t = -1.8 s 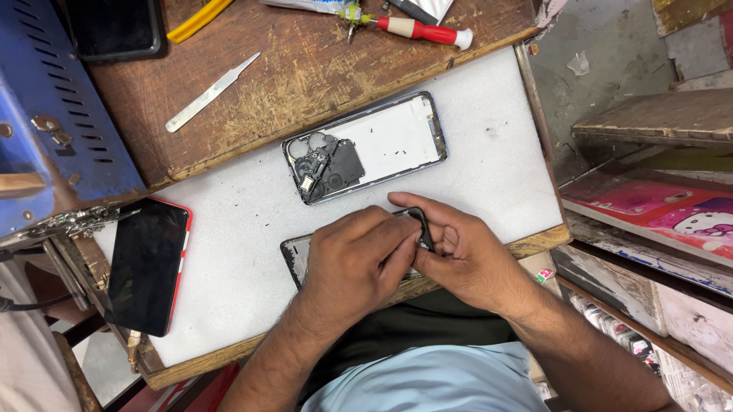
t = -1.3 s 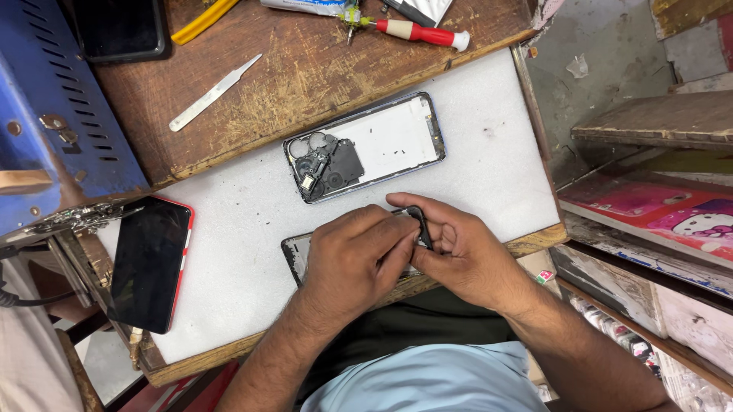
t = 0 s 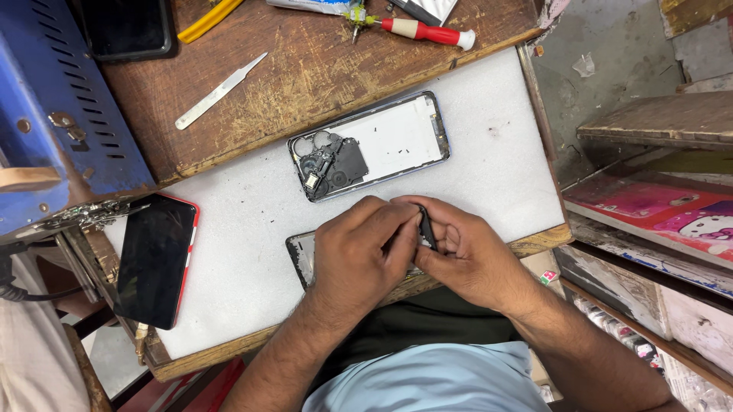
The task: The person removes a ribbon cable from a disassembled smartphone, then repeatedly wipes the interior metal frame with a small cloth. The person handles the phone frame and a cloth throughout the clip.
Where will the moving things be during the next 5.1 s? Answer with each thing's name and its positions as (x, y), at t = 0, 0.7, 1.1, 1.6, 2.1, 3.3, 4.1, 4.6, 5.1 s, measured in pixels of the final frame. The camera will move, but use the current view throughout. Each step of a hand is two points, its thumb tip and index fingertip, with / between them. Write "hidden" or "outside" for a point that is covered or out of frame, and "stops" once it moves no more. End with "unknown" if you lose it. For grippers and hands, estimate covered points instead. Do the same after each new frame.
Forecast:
grey metal phone frame with black rim: (357, 246) (359, 244) (361, 247) (356, 241) (361, 242) (358, 239) (329, 260) (323, 252) (325, 253)
left hand: (413, 220)/(411, 209) (406, 221)/(401, 215) (372, 259)/(366, 254) (377, 246)/(372, 238) (418, 217)/(410, 205) (382, 208)/(374, 216) (304, 277)/(299, 278) (343, 267)/(332, 262) (387, 252)/(375, 246)
right hand: (417, 254)/(396, 206) (419, 248)/(394, 202) (421, 216)/(428, 207) (458, 188)/(459, 191) (430, 265)/(432, 232) (417, 268)/(422, 229) (404, 228)/(407, 221) (386, 278)/(376, 227) (391, 276)/(383, 234)

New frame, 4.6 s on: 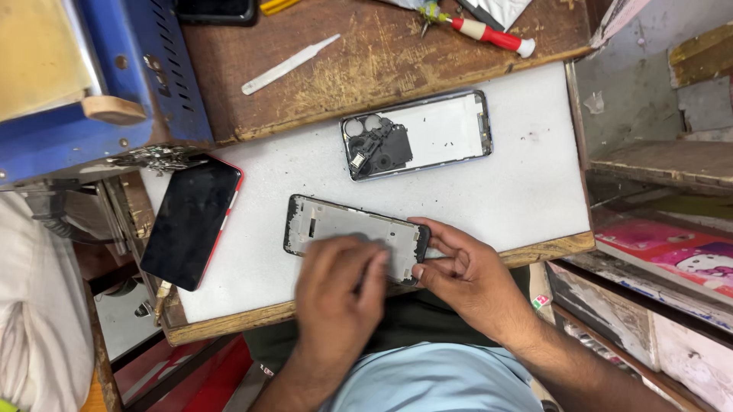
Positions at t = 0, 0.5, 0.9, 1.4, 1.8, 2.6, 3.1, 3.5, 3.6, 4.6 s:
grey metal phone frame with black rim: (356, 238) (357, 239) (357, 241) (360, 243) (361, 251) (358, 256) (360, 253) (360, 252) (360, 251) (355, 240)
small thin metal blade: hidden (422, 234) (425, 239) (383, 225) (319, 217) (299, 207) hidden hidden hidden hidden
left hand: (383, 254)/(375, 247) (425, 244)/(416, 237) (426, 247)/(417, 240) (384, 231)/(376, 231) (320, 224)/(313, 215) (306, 219)/(298, 213) (317, 218)/(312, 211) (323, 215)/(317, 209) (346, 224)/(337, 217) (403, 251)/(393, 248)
right hand: (417, 270)/(410, 220) (421, 270)/(414, 228) (423, 270)/(418, 232) (421, 276)/(419, 232) (423, 280)/(421, 238) (404, 290)/(392, 270) (408, 289)/(396, 266) (406, 287)/(395, 267) (406, 287)/(395, 262) (408, 281)/(397, 264)

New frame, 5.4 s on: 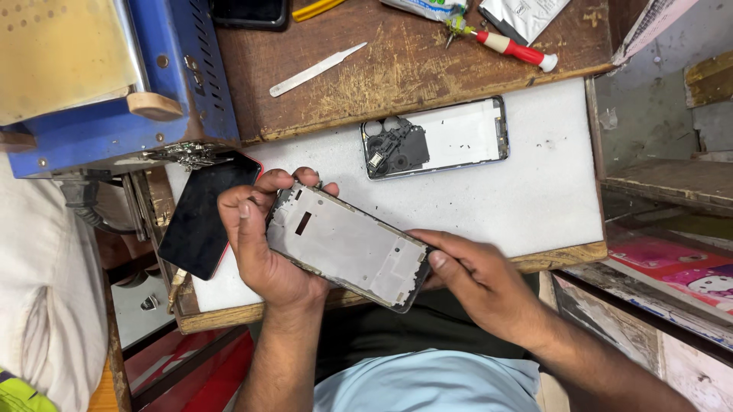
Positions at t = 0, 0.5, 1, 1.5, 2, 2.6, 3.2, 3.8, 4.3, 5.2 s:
grey metal phone frame with black rim: (348, 246) (347, 243) (373, 267) (372, 276) (382, 281) (385, 277) (397, 278) (385, 279) (378, 287) (365, 276)
small thin metal blade: (257, 199) (261, 187) (288, 203) (293, 221) (303, 226) (321, 223) (329, 226) hidden hidden hidden
left hand: (246, 209)/(261, 200) (251, 186)/(268, 185) (276, 206)/(293, 206) (282, 223)/(295, 222) (297, 230)/(311, 228) (310, 226)/(323, 224) (328, 230)/(339, 229) (344, 226)/(353, 217) (327, 221)/(337, 212) (280, 239)/(295, 230)
right hand: (433, 260)/(411, 236) (419, 253)/(409, 245) (440, 271)/(416, 247) (431, 271)/(417, 247) (412, 263)/(400, 237) (401, 242)/(397, 232) (392, 214)/(398, 212) (385, 213)/(390, 197) (403, 208)/(410, 199) (377, 238)/(363, 188)

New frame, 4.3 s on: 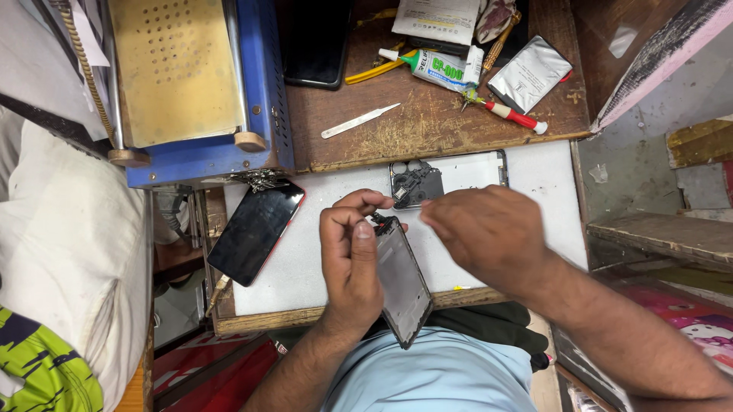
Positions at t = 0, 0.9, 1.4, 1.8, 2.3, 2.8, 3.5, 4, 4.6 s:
grey metal phone frame with black rim: (402, 282) (390, 275) (395, 271) (389, 270) (401, 282) (407, 280) (381, 270) (381, 277) (374, 276)
small thin metal blade: hidden hidden hidden (338, 243) hidden hidden (311, 241) hidden hidden
left hand: (365, 225)/(371, 221) (328, 236)/(337, 233) (356, 248)/(359, 244) (334, 240)/(336, 235) (360, 254)/(363, 250) (378, 252)/(377, 249) (302, 241)/(311, 235) (310, 248)/(320, 243) (313, 241)/(321, 236)
right hand: (424, 219)/(430, 211) (398, 247)/(388, 206) (394, 234)/(398, 224) (436, 222)/(443, 222) (398, 254)/(401, 229) (401, 239)/(410, 228) (436, 269)/(425, 251) (391, 249)/(390, 243) (401, 254)/(388, 235)

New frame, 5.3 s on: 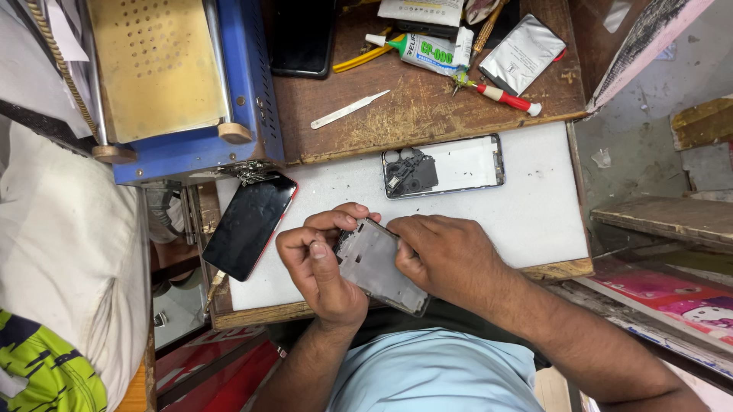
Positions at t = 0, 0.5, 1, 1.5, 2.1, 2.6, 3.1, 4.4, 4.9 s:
grey metal phone frame with black rim: (383, 268) (382, 265) (374, 266) (370, 263) (404, 267) (407, 264) (409, 267) (392, 257) (390, 247)
small thin metal blade: hidden hidden hidden hidden hidden (445, 253) hidden (336, 220) (346, 219)
left hand: (318, 243)/(323, 239) (315, 245)/(321, 236) (294, 240)/(300, 232) (277, 237)/(287, 230) (409, 264)/(408, 251) (445, 260)/(441, 249) (378, 231)/(374, 225) (325, 222)/(326, 221) (340, 223)/(336, 224)
right hand: (398, 245)/(395, 230) (409, 247)/(396, 226) (425, 264)/(389, 229) (427, 270)/(402, 238) (447, 287)/(434, 257) (453, 288)/(442, 256) (457, 296)/(447, 264) (408, 235)/(426, 238) (406, 230)/(413, 225)

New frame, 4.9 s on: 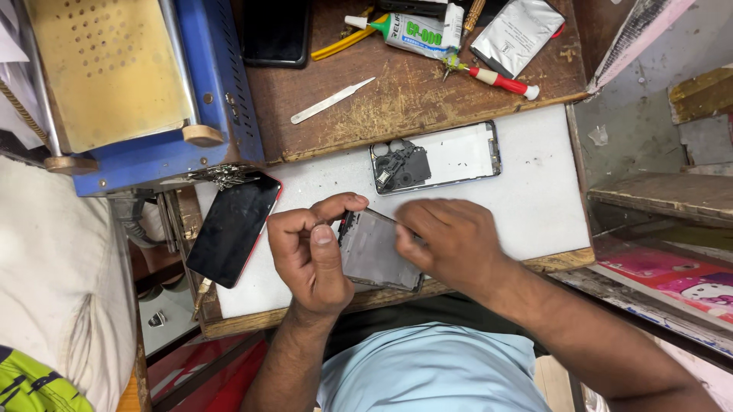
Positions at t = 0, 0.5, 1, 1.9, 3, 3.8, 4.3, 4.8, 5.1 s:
grey metal phone frame with black rim: (380, 250) (391, 257) (393, 259) (393, 254) (386, 258) (369, 258) (359, 270) (354, 276) (352, 275)
small thin metal blade: (329, 222) (351, 241) (352, 240) (353, 238) hidden hidden (244, 239) (237, 261) (239, 257)
left hand: (323, 228)/(319, 229) (351, 246)/(336, 240) (355, 254)/(336, 245) (350, 248)/(332, 240) (344, 252)/(329, 244) (294, 254)/(280, 248) (245, 244)/(246, 246) (240, 264)/(235, 266) (241, 265)/(235, 265)
right hand: (398, 228)/(405, 222) (408, 234)/(413, 225) (413, 238)/(417, 228) (428, 243)/(435, 237) (412, 244)/(415, 231) (433, 246)/(426, 225) (452, 253)/(412, 237) (430, 264)/(420, 246) (424, 262)/(415, 251)

